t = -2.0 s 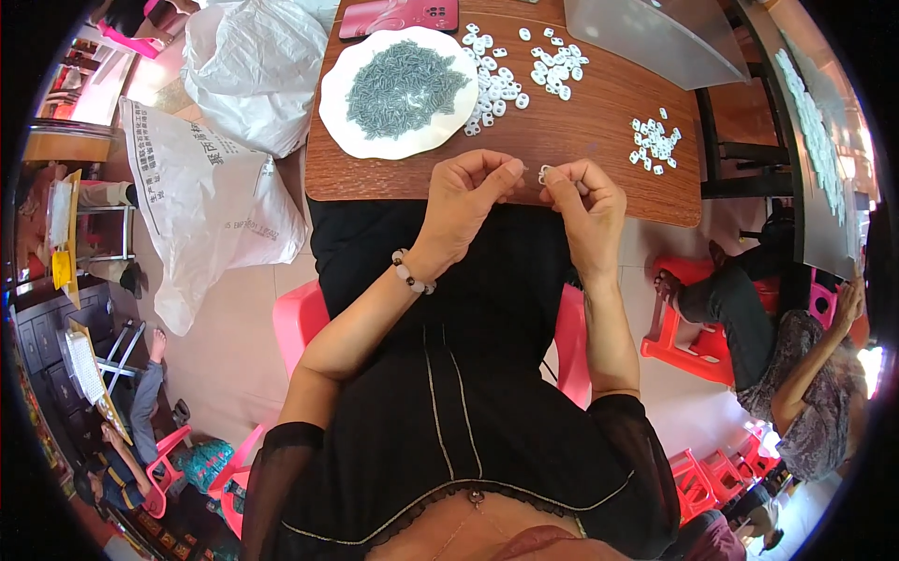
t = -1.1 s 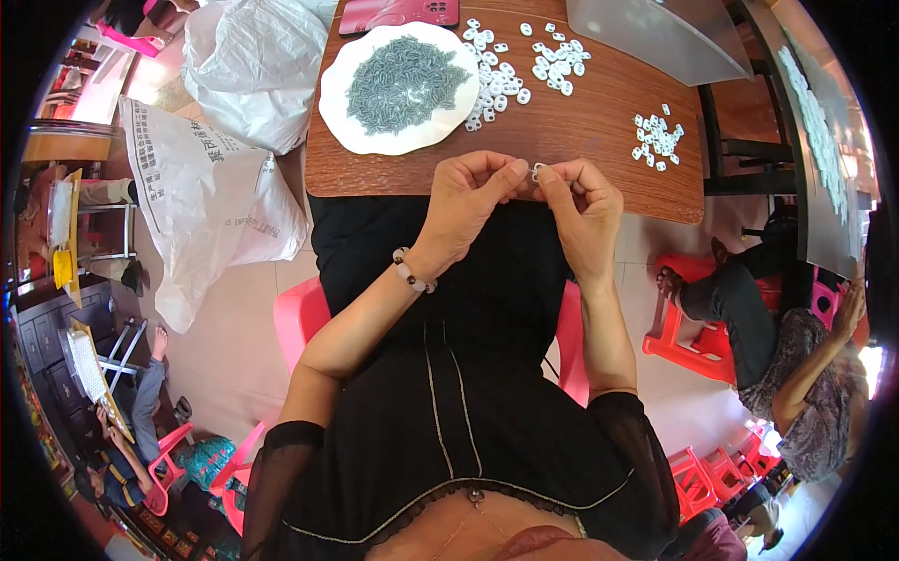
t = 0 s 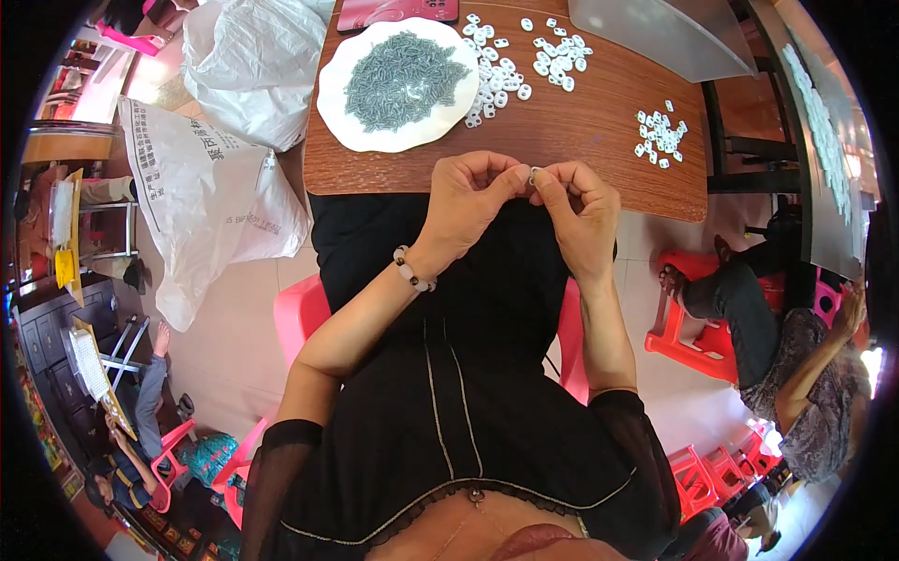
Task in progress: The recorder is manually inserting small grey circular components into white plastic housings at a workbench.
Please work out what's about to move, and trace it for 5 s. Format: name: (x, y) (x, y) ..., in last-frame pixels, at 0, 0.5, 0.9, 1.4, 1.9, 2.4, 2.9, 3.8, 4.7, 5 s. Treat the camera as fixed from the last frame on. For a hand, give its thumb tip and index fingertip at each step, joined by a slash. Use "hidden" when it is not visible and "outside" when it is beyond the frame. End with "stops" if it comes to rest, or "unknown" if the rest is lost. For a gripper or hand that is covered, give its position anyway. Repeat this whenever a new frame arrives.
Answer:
small white plastic insert: (534, 175) (535, 173) (535, 173) (546, 169) (558, 165) (564, 165) (560, 167) (559, 172) (546, 179) (541, 181)
white oval plastic housing: hidden hidden hidden hidden hidden hidden hidden (526, 151) (519, 166) (521, 172)
small grey metal spring: hidden hidden (525, 170) (536, 166) (548, 161) (553, 160) (550, 161) (548, 167) (535, 174) (534, 177)
left hand: (523, 171)/(526, 173) (522, 167)/(526, 175) (513, 159)/(523, 173) (520, 168)/(525, 174) (513, 148)/(519, 149) (554, 84)/(555, 61) (570, 96)/(570, 77) (516, 149)/(529, 143) (506, 168)/(515, 159) (509, 172)/(519, 164)

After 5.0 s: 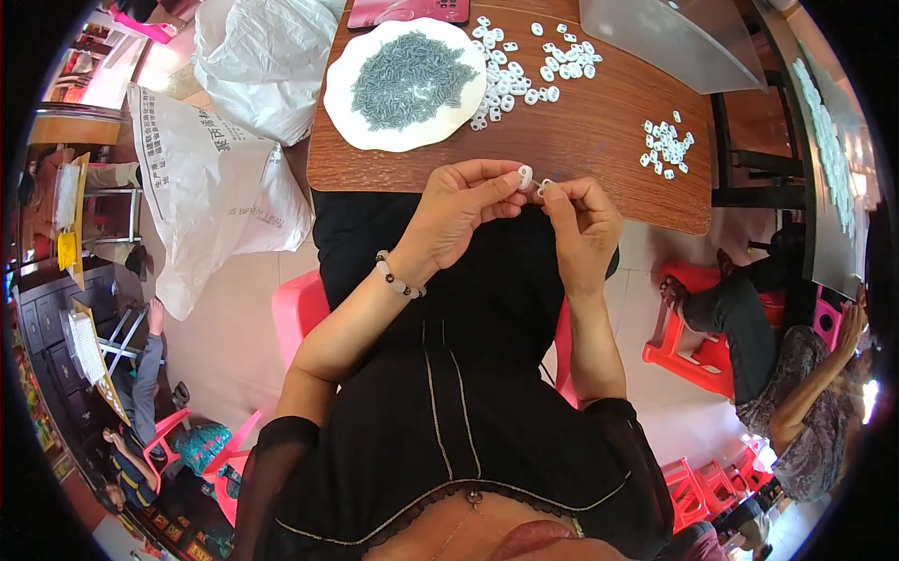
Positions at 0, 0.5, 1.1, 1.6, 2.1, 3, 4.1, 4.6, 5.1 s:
small white plastic insert: (544, 187) (545, 188) (534, 198) (536, 205) (540, 209) (546, 217) (547, 214) (554, 202) (566, 186)
white oval plastic housing: (524, 177) (527, 179) (531, 192) (538, 196) (544, 202) (549, 213) (548, 211) (554, 201) (568, 183)
left hand: (512, 177)/(522, 169) (513, 180)/(521, 172) (519, 187)/(529, 182) (521, 190)/(530, 194) (528, 193)/(530, 207) (531, 208)/(543, 219) (533, 210)/(541, 226) (536, 200)/(547, 220) (550, 180)/(563, 196)
right hand: (551, 189)/(550, 196) (550, 189)/(550, 197) (540, 200)/(540, 183) (536, 214)/(528, 171) (543, 216)/(525, 179) (539, 226)/(528, 196) (549, 225)/(521, 197) (561, 213)/(530, 187) (584, 198)/(547, 153)

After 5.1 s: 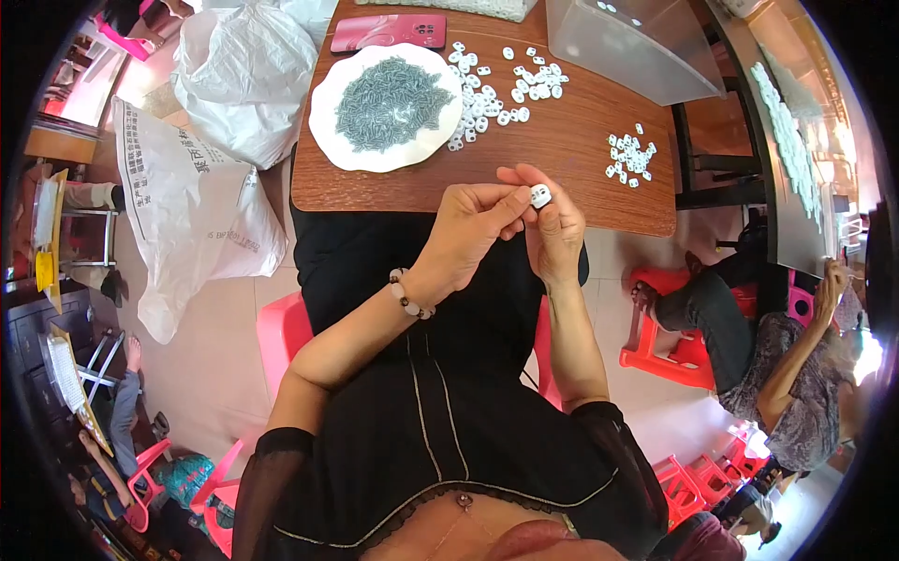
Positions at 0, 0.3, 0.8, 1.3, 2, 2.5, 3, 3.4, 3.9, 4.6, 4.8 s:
small white plastic insert: (539, 198) (532, 196) (512, 195) (510, 186) hidden hidden hidden hidden hidden hidden hidden
white oval plastic housing: (541, 195) (534, 195) (512, 195) (510, 186) hidden hidden hidden hidden hidden hidden hidden
left hand: (525, 193)/(537, 207) (519, 192)/(529, 211) (503, 198)/(511, 210) (475, 189)/(492, 200) (429, 220)/(445, 225) (423, 235)/(437, 239) (447, 258)/(457, 266) (461, 258)/(470, 269) (458, 238)/(471, 249) (450, 225)/(462, 233) (448, 221)/(461, 230)
right hand: (556, 207)/(520, 168) (545, 203)/(512, 172) (522, 200)/(488, 185) (510, 195)/(497, 167) (733, 9)/(732, 14) (660, 32)/(671, 34) (552, 102)/(554, 99) (526, 118)/(521, 102) (522, 125)/(527, 119) (525, 151)/(527, 148) (528, 148)/(530, 146)

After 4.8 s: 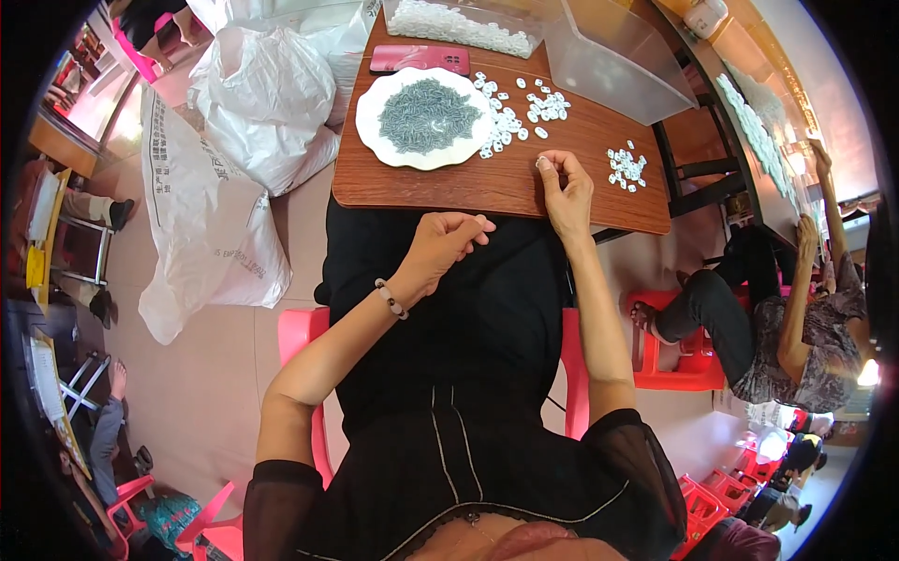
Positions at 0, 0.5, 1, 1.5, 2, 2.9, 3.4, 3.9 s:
left hand: (483, 220)/(492, 231) (478, 217)/(488, 225) (481, 216)/(483, 233) (475, 210)/(479, 227) (471, 208)/(475, 222) (457, 186)/(457, 183) (428, 107)/(423, 110) (438, 105)/(438, 121)
right hand: (545, 161)/(544, 160) (551, 155)/(549, 159) (532, 138)/(511, 120) (535, 149)/(526, 139) (510, 115)/(516, 114) (457, 118)/(460, 112) (453, 95)/(455, 91) (448, 108)/(444, 101)

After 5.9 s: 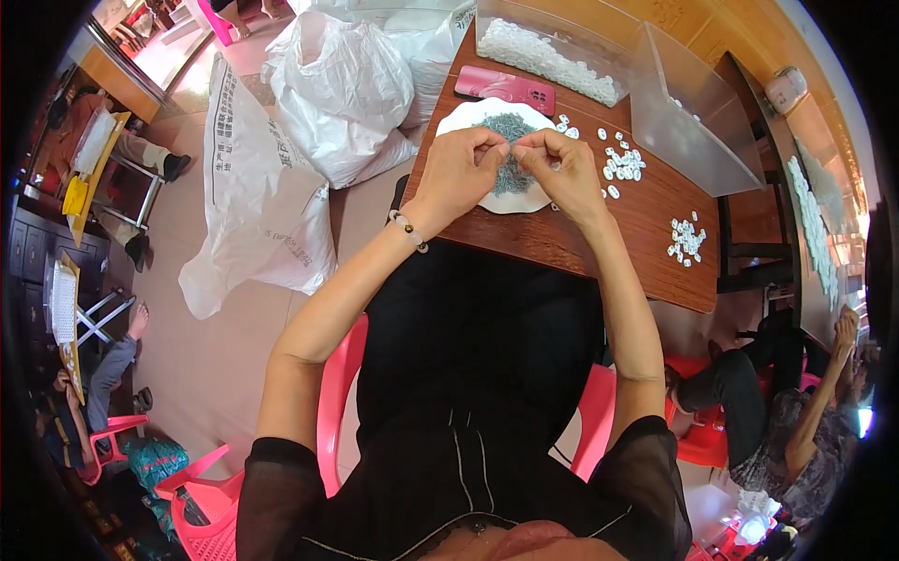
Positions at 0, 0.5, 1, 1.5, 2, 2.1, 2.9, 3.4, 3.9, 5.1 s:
small white plastic insert: hidden hidden hidden hidden hidden hidden hidden (558, 250) (571, 255) (577, 274)
left hand: (503, 150)/(503, 152) (501, 145)/(506, 161) (513, 153)/(516, 173) (513, 149)/(512, 158) (504, 143)/(507, 160) (508, 150)/(511, 164) (536, 235)/(541, 251) (539, 241)/(544, 250) (559, 254)/(562, 261) (569, 269)/(564, 274)
right hand: (518, 153)/(517, 150) (526, 158)/(526, 152) (530, 162)/(526, 161) (527, 155)/(525, 158) (531, 157)/(529, 150) (528, 161)/(528, 153) (553, 247)/(555, 242) (564, 245)/(559, 233) (575, 262)/(571, 259) (584, 276)/(588, 280)

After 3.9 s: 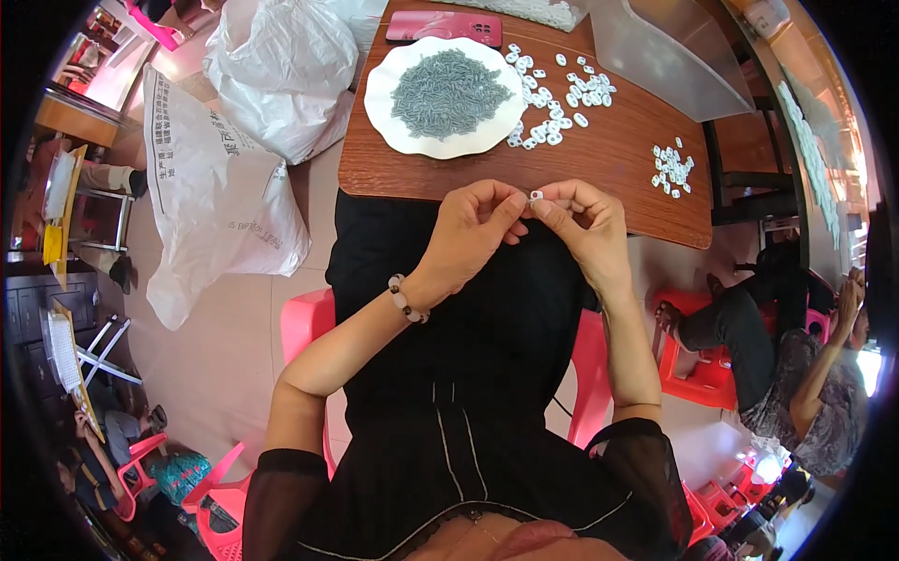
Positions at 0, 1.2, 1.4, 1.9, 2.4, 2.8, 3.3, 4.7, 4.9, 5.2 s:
small white plastic insert: (537, 196) (546, 217) (544, 218) (549, 211) (547, 213) (544, 216) (551, 213) stops
left hand: (522, 197)/(528, 204) (537, 212)/(532, 219) (537, 213)/(532, 219) (536, 198)/(538, 212) (535, 204)/(537, 209) (532, 206)/(536, 212) (531, 199)/(537, 212) (543, 210)/(543, 214) unknown
right hand: (542, 203)/(538, 200) (555, 219)/(561, 223) (553, 220)/(559, 223) (556, 211)/(553, 223) (554, 213)/(551, 223) stops

